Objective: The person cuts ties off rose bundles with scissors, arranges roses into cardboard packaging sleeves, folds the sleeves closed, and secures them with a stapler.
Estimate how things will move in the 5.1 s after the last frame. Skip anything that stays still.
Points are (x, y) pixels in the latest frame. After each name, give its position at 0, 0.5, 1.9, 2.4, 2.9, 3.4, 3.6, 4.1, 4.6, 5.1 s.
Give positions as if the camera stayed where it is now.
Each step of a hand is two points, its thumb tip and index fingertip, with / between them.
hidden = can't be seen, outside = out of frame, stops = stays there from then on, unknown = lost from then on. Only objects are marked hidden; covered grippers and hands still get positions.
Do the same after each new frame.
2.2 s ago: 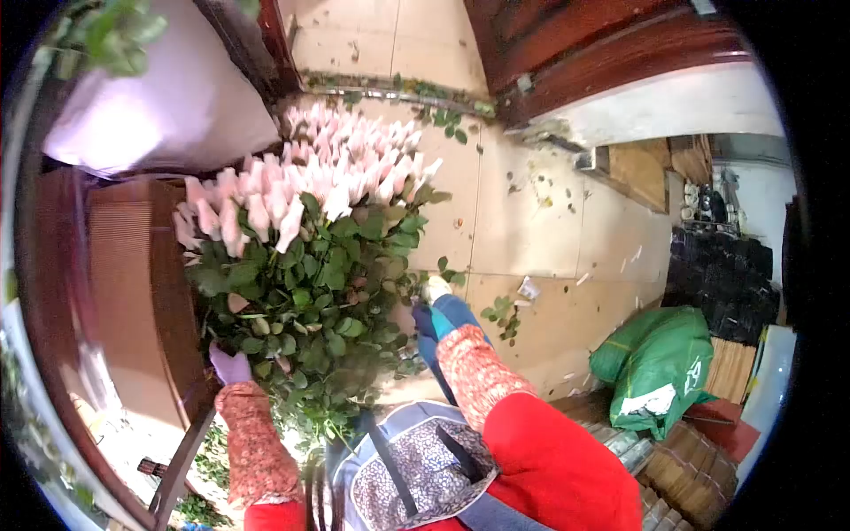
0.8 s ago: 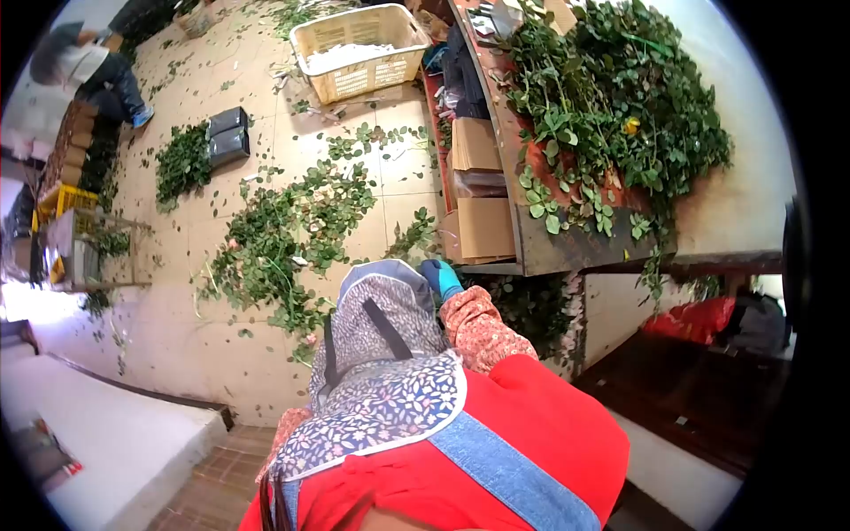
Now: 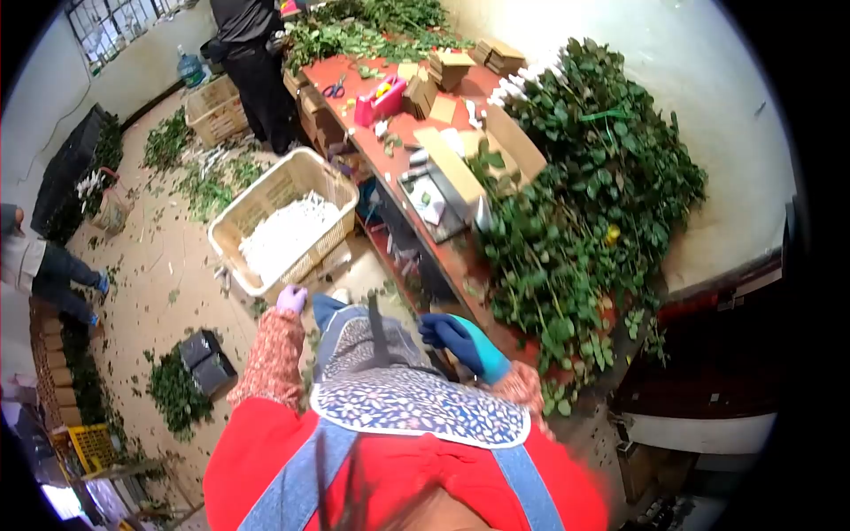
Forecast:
blue-handled scissors: (333, 89) (333, 89) (484, 168) (526, 166) (572, 176) (575, 155) (573, 142) (575, 148) (578, 141) (572, 139)
green plastic tie: (604, 117) (604, 117) (604, 117) (604, 117) (604, 117) (613, 110) (609, 101) (605, 98) (606, 92) (614, 68)
left hand: (306, 290)/(300, 289) (323, 100)/(315, 110) (513, 144)/(520, 145) (535, 148)/(538, 150) (598, 95)/(600, 98) (612, 108)/(609, 114) (611, 101)/(609, 108) (606, 96)/(603, 104) (602, 93)/(599, 99) (613, 37)/(613, 45)
right hand: (438, 327)/(425, 321) (459, 112)/(451, 118) (520, 140)/(530, 119) (565, 135)/(563, 123) (575, 161)/(579, 158) (582, 147)/(591, 150) (581, 133)/(590, 138) (588, 138)/(599, 143) (594, 138)/(598, 140) (590, 130)/(592, 136)

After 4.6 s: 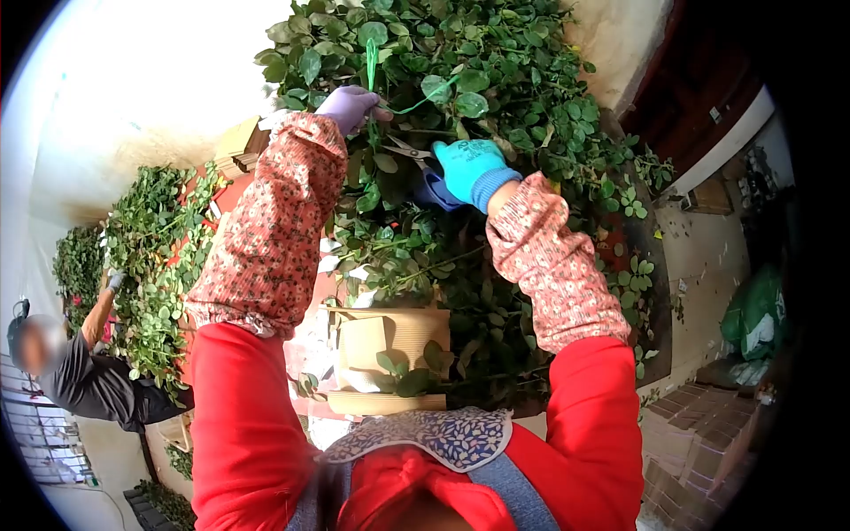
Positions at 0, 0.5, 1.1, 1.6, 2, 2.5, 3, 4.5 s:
blue-handled scissors: (418, 159) (413, 165) (516, 230) (375, 305) (279, 449) (251, 389) (242, 364) (229, 375)
green plastic tie: (373, 77) (350, 61) (229, 303) hidden hidden hidden hidden hidden
left hand: (376, 94)/(382, 103) (288, 31)/(304, 38) (205, 475)/(199, 473) (343, 465)/(338, 459) (279, 444)/(278, 412) (218, 368)/(221, 363) (247, 362)/(239, 363) (361, 387)/(365, 375)
right hand: (444, 174)/(447, 159) (429, 174)/(436, 167) (527, 244)/(511, 237) (376, 327)/(357, 291) (322, 430)/(324, 420) (381, 371)/(371, 349) (407, 376)/(400, 361) (425, 314)/(414, 299)

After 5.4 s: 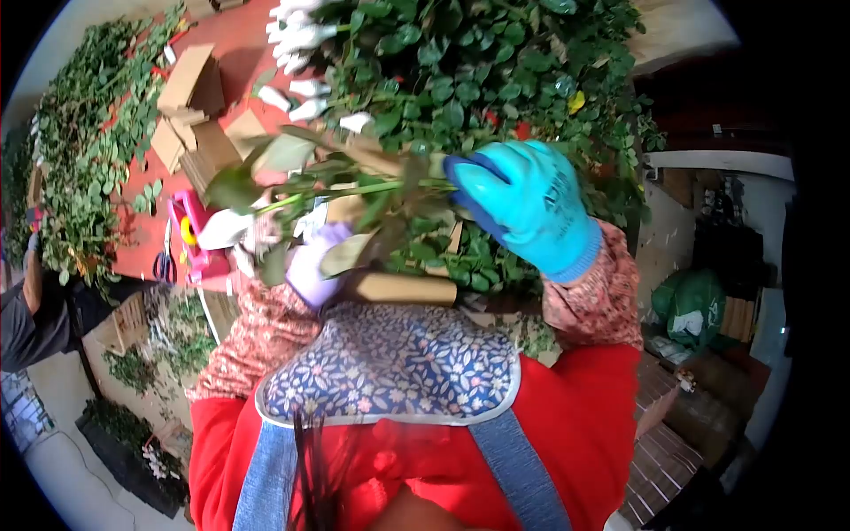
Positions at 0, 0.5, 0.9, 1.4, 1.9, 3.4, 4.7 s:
rose with netted bud: (365, 190) (421, 224) (435, 237) (438, 242) stops
white foam bud net: (226, 227) (349, 216) hidden hidden hidden hidden hidden
left hand: (365, 260)/(367, 237) (362, 268)/(379, 243) (361, 262)/(374, 223) (366, 270)/(371, 236) (372, 276)/(379, 240) (377, 280)/(380, 245) (379, 278)/(381, 242)
right hand: (472, 192)/(460, 173) (501, 241)/(492, 227) (494, 255)/(490, 246) (498, 256)/(498, 242) outside (482, 78)/(463, 59) (472, 28)/(471, 24)

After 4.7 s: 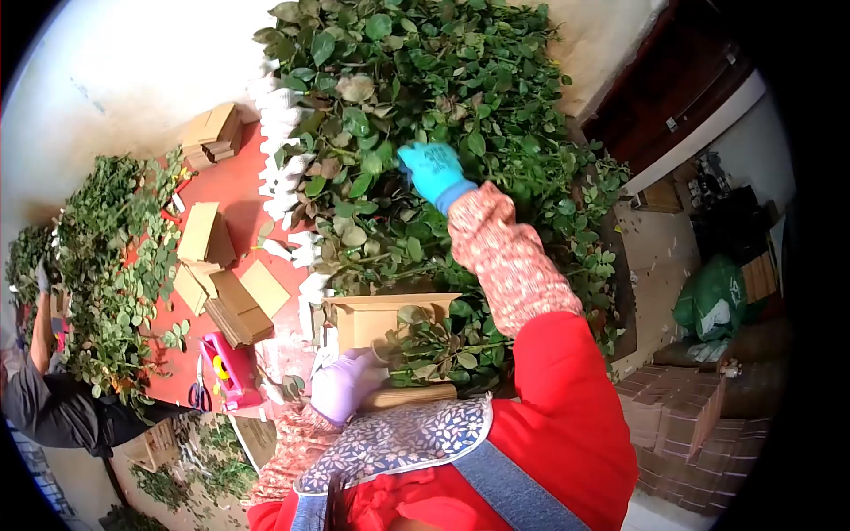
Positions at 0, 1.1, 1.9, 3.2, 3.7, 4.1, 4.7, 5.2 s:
rose with netted bud: hidden hidden (405, 112) (429, 323) (427, 342) stops
right hand: (411, 167)/(409, 164) (424, 248)/(422, 249) (432, 125)/(426, 115) (499, 323)/(484, 314) (506, 334)/(498, 336) (491, 331)/(494, 330) (509, 259)/(501, 248) (482, 166)/(477, 153)

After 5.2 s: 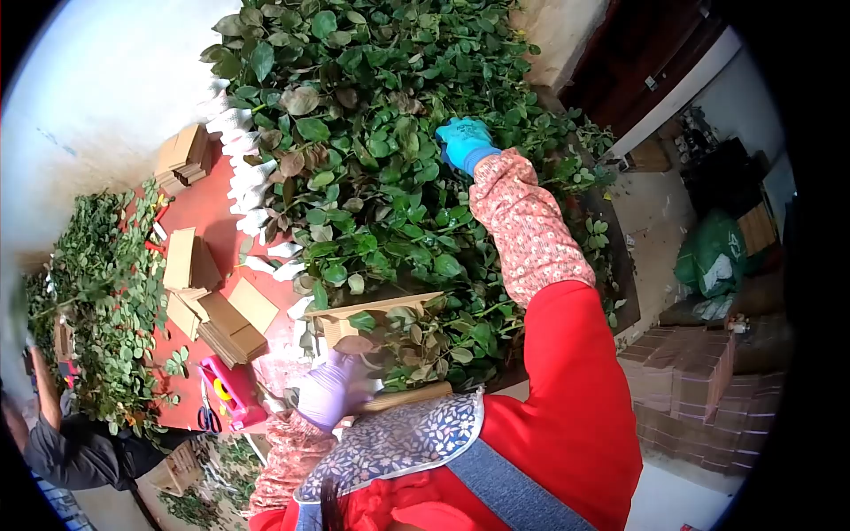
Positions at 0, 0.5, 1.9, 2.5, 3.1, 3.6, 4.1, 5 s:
long-stemmed leafy rose: (432, 143) (411, 235) (338, 287) (392, 325) (398, 327) (408, 322) (407, 326) hidden
right hand: (455, 152)/(447, 138) (457, 223)/(446, 213) (349, 280)/(340, 275) (428, 316)/(405, 307) (449, 319)/(428, 311) (453, 326)/(437, 317) (381, 165)/(371, 154) (348, 308)/(343, 304)

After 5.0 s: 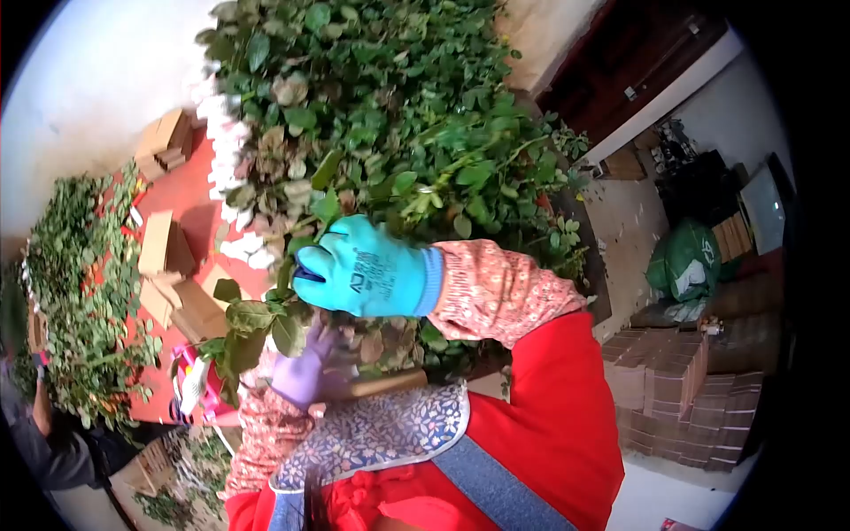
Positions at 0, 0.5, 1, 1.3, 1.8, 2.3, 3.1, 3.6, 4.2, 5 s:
rose with netted bud: hidden hidden hidden (373, 344) (373, 344) (373, 344) (373, 344) (373, 344) (373, 344) (354, 343)
rose with netted bud: (362, 334) (362, 334) (362, 334) (362, 334) (362, 334) (362, 334) (362, 334) (362, 334) (340, 333) (342, 330)
rose with netted bud: (303, 265) (370, 292) (385, 295) (387, 288) (358, 304) (355, 303) stops
white foam bud net: (190, 388) (302, 304) (324, 303) (327, 304) (324, 311) (270, 321) hidden hidden hidden hidden
white foam bud net: hidden hidden hidden (332, 334) (332, 334) (332, 334) (332, 334) (332, 334) (328, 334) (296, 382)
left hand: (343, 379)/(335, 331) (339, 365)/(329, 336) (336, 346)/(337, 320) (306, 320)/(305, 302) (308, 321)/(315, 299) (261, 331)/(258, 336) (318, 327)/(310, 310) (258, 337)/(261, 344) (313, 334)/(311, 333) (304, 357)/(296, 358)
right hand: (328, 281)/(323, 276) (437, 294)/(422, 282) (455, 296)/(440, 287) (452, 296)/(437, 286) (356, 315)/(351, 303) (368, 303)/(372, 300) (362, 313)/(363, 311) (357, 312)/(357, 301) (361, 331)/(354, 324) (365, 344)/(355, 336)

